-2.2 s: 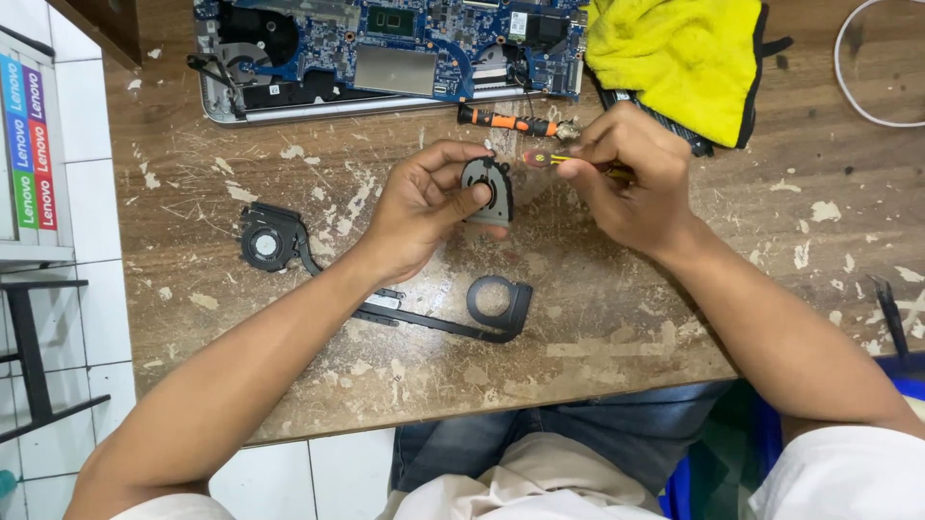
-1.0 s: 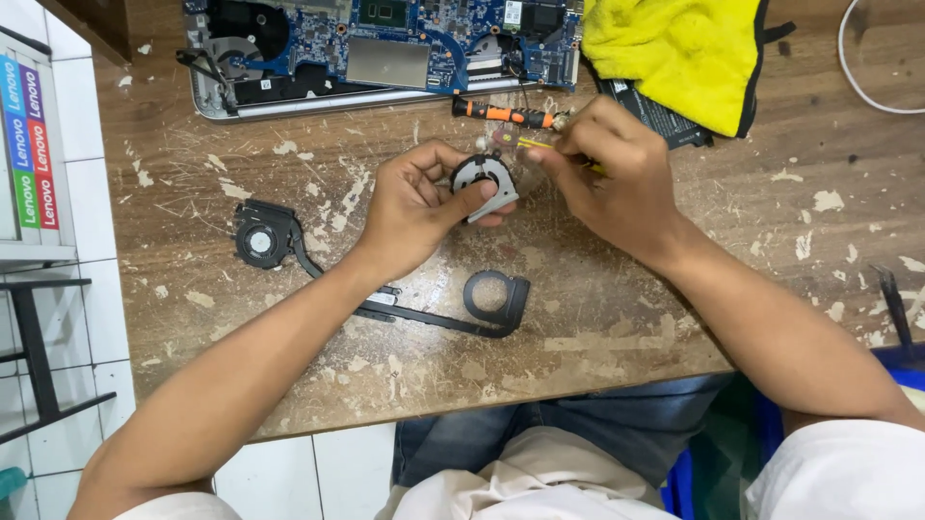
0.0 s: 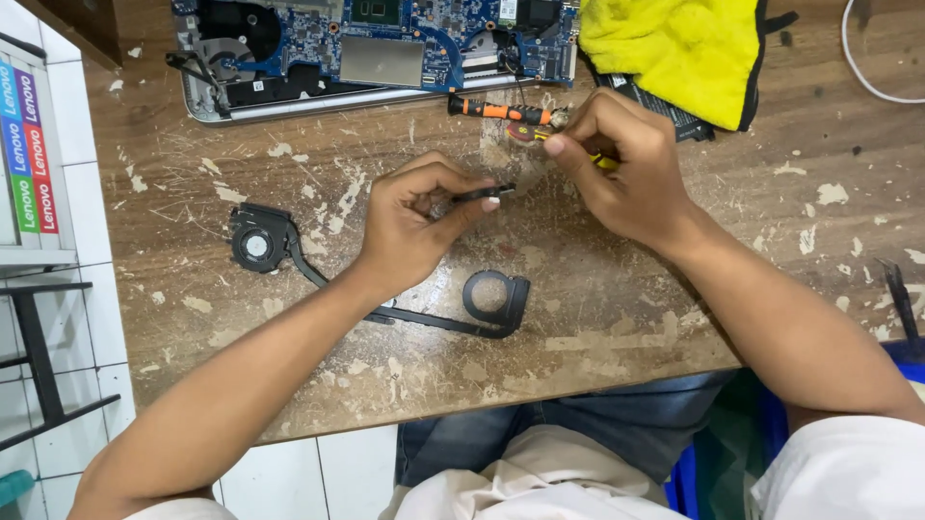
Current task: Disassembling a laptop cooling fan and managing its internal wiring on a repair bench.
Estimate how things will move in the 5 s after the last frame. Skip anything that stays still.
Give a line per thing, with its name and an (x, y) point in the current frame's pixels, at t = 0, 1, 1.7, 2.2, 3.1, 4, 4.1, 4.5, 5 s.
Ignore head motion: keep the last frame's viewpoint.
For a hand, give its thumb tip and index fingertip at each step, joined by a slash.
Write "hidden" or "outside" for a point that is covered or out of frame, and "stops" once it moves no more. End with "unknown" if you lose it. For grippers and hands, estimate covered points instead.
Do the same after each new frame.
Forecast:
yellow toothbrush: (578, 150) (571, 188) (578, 186) (569, 175) (552, 227) (563, 225) (561, 224) (572, 209) (555, 228)
left hand: (493, 207)/(485, 193) (481, 194)/(486, 202) (465, 198)/(469, 215) (475, 205)/(471, 221) (476, 199)/(466, 220) (486, 211)/(476, 226) (492, 218)/(480, 233) (494, 226)/(482, 241) (491, 228)/(482, 241)
right hand: (545, 143)/(570, 156) (539, 191)/(560, 197) (531, 186)/(562, 194) (528, 171)/(555, 187) (528, 190)/(533, 211) (532, 176)/(536, 200) (531, 176)/(533, 196) (541, 163)/(543, 186) (526, 179)/(528, 199)

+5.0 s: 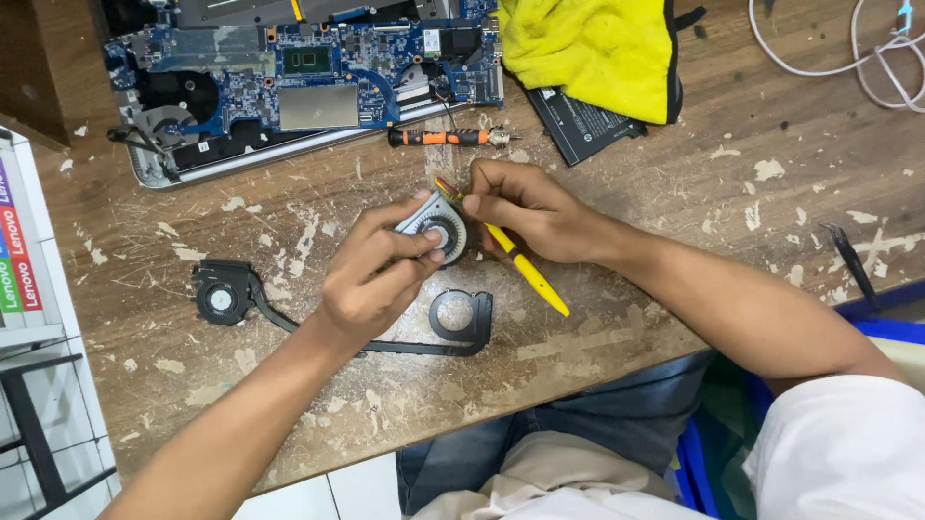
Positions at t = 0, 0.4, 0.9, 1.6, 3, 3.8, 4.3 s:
small silver and black laptop cooling fan: (434, 231) (410, 205) (409, 210) (405, 207) (409, 212) (396, 207) (415, 214)
yellow toothbrush: (503, 243) (512, 225) (496, 248) (502, 223) (517, 192) (503, 205) (508, 197)
left hand: (441, 251)/(435, 265) (412, 217)/(407, 235) (413, 226)/(412, 243) (411, 215)/(375, 216) (406, 207)/(384, 199) (396, 206)/(364, 209) (426, 217)/(387, 218)
right hand: (468, 200)/(473, 218) (480, 184)/(484, 207) (463, 207)/(471, 224) (474, 196)/(482, 207) (478, 194)/(480, 200) (465, 206)/(472, 212) (483, 187)/(481, 198)

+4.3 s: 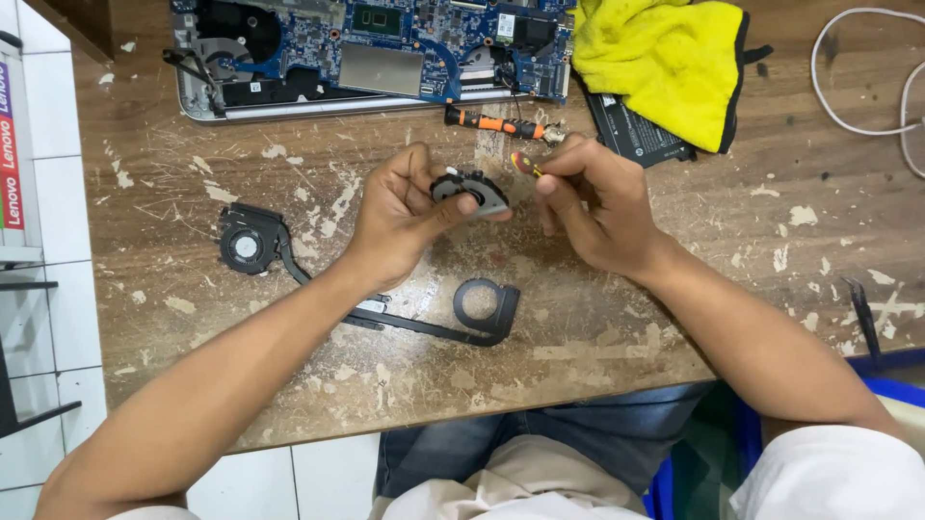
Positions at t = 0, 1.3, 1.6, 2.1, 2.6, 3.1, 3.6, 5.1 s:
small silver and black laptop cooling fan: (470, 194) (470, 189) (475, 193) (488, 204) (486, 187) stops
yellow toothbrush: (564, 194) (550, 195) (549, 194) (535, 204) (539, 205) (557, 189) (556, 190) (537, 204)
left hand: (481, 199)/(440, 193) (477, 212)/(476, 167) (482, 219)/(486, 171) (494, 244)/(502, 185) (464, 190)/(498, 168) (462, 180)/(498, 170) stops
right hand: (542, 179)/(536, 190) (519, 188)/(527, 190) (517, 189)/(517, 192) (511, 204)/(511, 213) (511, 217)/(520, 225) (527, 203)/(534, 212) (523, 206)/(547, 208) (494, 218)/(519, 223)

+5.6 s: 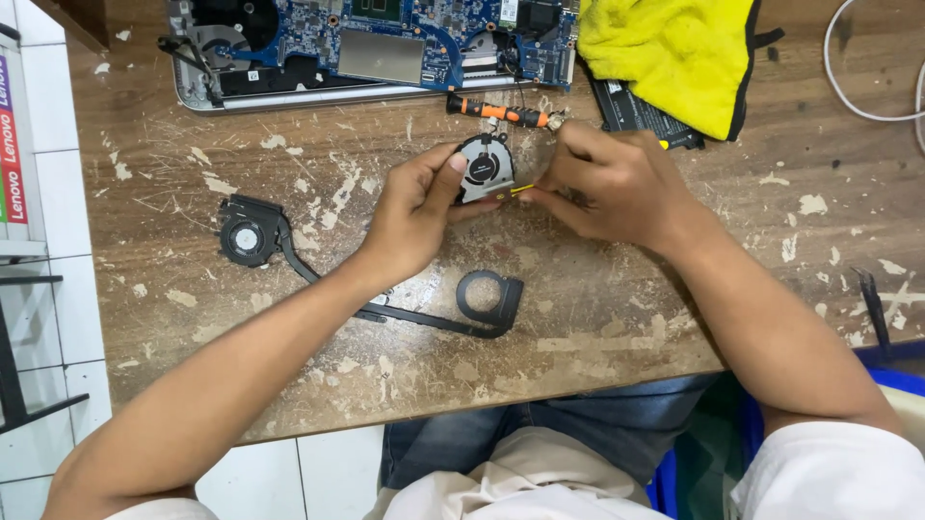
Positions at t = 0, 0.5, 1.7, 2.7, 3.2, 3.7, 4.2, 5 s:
yellow toothbrush: (571, 173) (574, 172) (546, 193) (554, 171) (556, 163) (568, 148) (568, 152) (561, 155)
left hand: (458, 161)/(489, 146) (455, 162)/(489, 149) (470, 171)/(502, 157) (496, 203)/(507, 188) (492, 202)/(506, 177) (494, 205)/(502, 164) (487, 197)/(494, 158) (498, 210)/(506, 165)
right hand: (532, 189)/(557, 190) (535, 186)/(558, 184) (505, 210)/(529, 213) (510, 177)/(540, 189) (499, 174)/(538, 174) (514, 150)/(556, 152) (512, 153)/(562, 157) (512, 156)/(547, 157)

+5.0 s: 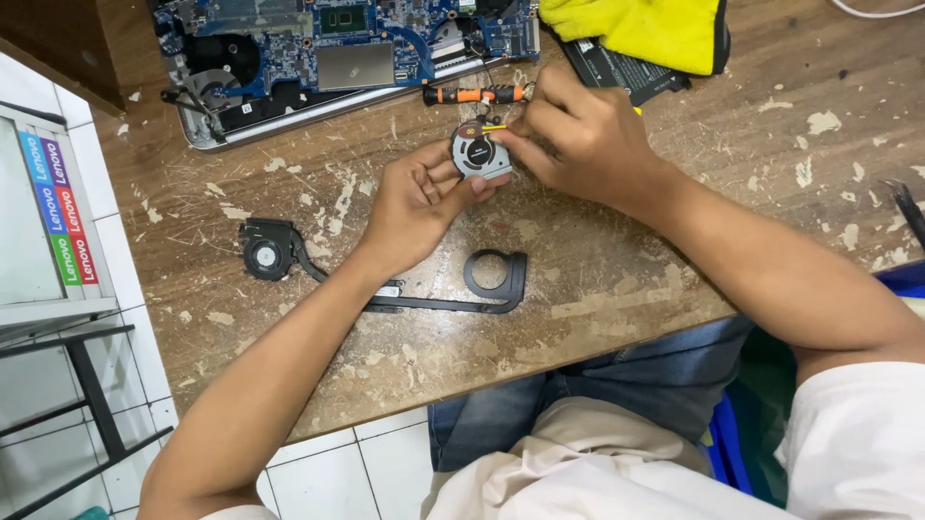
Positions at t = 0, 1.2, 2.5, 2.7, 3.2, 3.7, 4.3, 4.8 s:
yellow toothbrush: (542, 123) (530, 144) (563, 123) (567, 107) (557, 123) stops
left hand: (488, 188)/(490, 142) (448, 149)/(474, 139) (453, 152)/(480, 154) (455, 159)/(455, 198) (460, 159)/(487, 153) (462, 160)/(491, 153) (458, 156)/(484, 150) (470, 175)/(478, 170)
right hand: (496, 134)/(528, 127) (485, 168)/(516, 155) (520, 149)/(557, 133) (523, 129)/(563, 120) (503, 145)/(539, 133) (498, 151)/(545, 146) (507, 133)/(540, 121) (505, 139)/(535, 125)

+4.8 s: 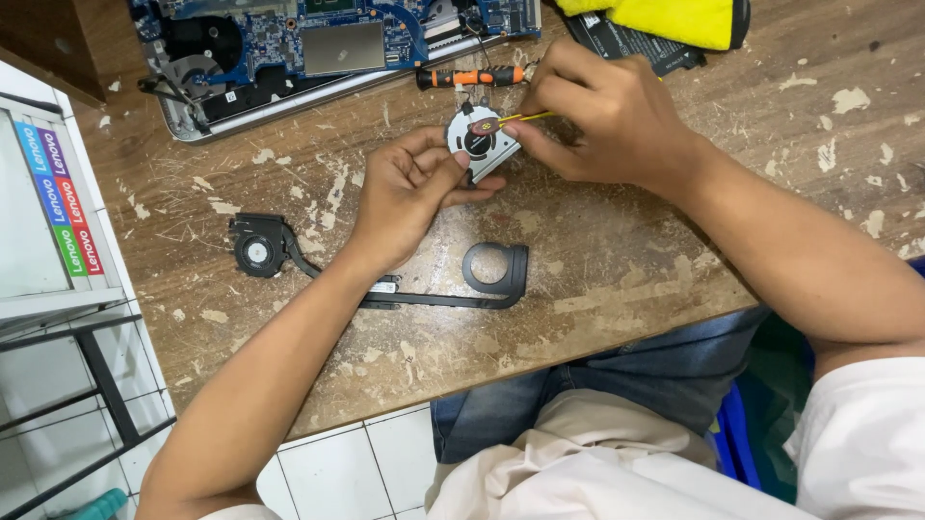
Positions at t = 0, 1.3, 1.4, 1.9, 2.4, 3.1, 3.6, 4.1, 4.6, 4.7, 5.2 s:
yellow toothbrush: (556, 110) (544, 128) (545, 128) (544, 127) (552, 120) (552, 126) (555, 106) (546, 126) (560, 123) (556, 127) (547, 125)
left hand: (467, 164)/(475, 159) (477, 172)/(461, 167) (479, 177)/(464, 164) (479, 166)/(457, 177) (472, 161)/(484, 168) (460, 151)/(486, 142) (471, 158)/(491, 137) (472, 178)/(488, 140) (468, 169)/(486, 142) (472, 169)/(485, 141) (477, 181)/(489, 126)
right hand: (503, 125)/(536, 109) (499, 142)/(512, 133) (498, 140)/(513, 133) (500, 139)/(515, 131) (502, 135)/(525, 123) (496, 147)/(525, 143) (497, 116)/(531, 118) (491, 145)/(517, 139) (506, 148)/(531, 141) (503, 149)/(524, 139) (488, 143)/(520, 142)

